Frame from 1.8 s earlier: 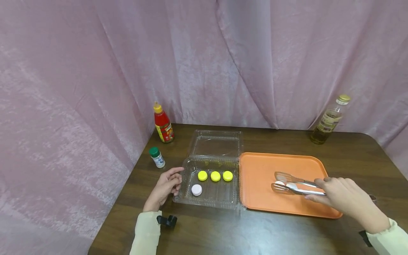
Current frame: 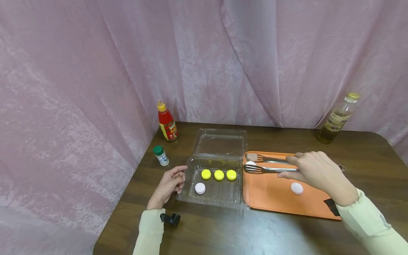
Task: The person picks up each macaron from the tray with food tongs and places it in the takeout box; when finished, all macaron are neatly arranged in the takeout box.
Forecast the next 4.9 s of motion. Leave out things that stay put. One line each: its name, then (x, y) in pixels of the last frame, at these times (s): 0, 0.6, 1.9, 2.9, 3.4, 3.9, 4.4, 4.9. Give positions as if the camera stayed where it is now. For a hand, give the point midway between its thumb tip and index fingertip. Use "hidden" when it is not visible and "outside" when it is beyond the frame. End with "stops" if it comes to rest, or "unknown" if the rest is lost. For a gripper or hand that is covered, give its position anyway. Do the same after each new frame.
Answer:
metal food tongs: (287, 166) (260, 170) (239, 181) (265, 174) (288, 178) (305, 184) (320, 191) (333, 198)
pale pink macaron: (251, 166) (226, 173) (213, 190) stops
right hand: (283, 172) (257, 176) (239, 186) (259, 176) (280, 182) (299, 187) (313, 194) (326, 202)

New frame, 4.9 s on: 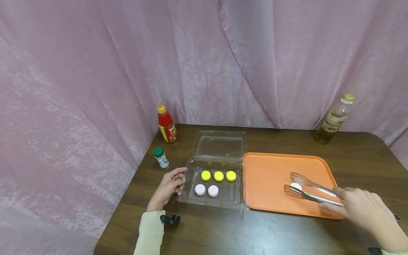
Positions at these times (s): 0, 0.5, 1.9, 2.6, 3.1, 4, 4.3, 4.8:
metal food tongs: (331, 197) (336, 199) (318, 193) (306, 182) (295, 176) (272, 174) (263, 176) (252, 176)
pale pink macaron: (296, 188) (295, 188) (281, 187) (269, 177) (258, 173) (237, 177) (231, 181) (226, 187)
right hand: (324, 201) (328, 203) (312, 198) (299, 184) (289, 181) (266, 179) (261, 182) (252, 184)

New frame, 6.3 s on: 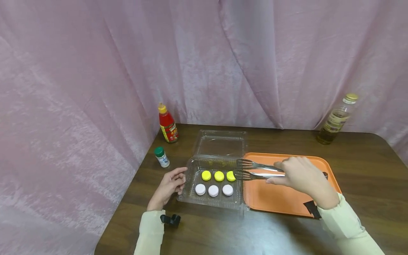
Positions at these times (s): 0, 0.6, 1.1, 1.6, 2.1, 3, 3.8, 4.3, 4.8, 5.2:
metal food tongs: (277, 172) (302, 167) (324, 166) (346, 170) (361, 178) (363, 183) (364, 188) stops
right hand: (272, 180) (293, 169) (315, 165) (338, 169) (354, 179) (357, 186) (357, 193) (356, 195) (358, 183) (338, 163)

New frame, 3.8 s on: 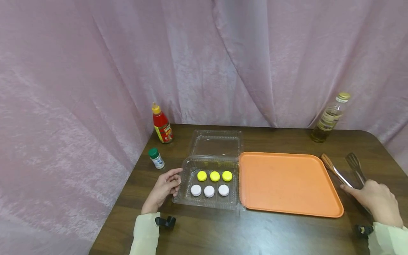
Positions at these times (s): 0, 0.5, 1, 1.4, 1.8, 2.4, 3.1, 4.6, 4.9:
right hand: (350, 190) (349, 192) (351, 180) (331, 161) (306, 148) (275, 137) (246, 146) (242, 144) (243, 143)

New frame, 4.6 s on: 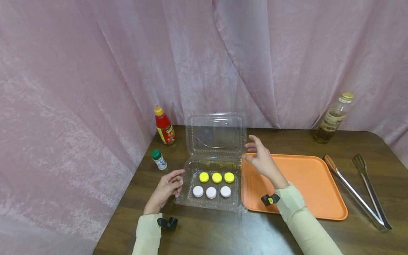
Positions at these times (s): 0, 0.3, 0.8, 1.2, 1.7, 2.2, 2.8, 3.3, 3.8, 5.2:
left hand: (182, 176) (182, 176) (182, 176) (180, 176) (181, 178) (173, 175) (174, 186) (176, 191) (177, 192) unknown
right hand: (244, 145) (244, 144) (243, 144) (244, 151) (245, 165) (245, 179) (242, 195) (241, 206) (242, 211) unknown

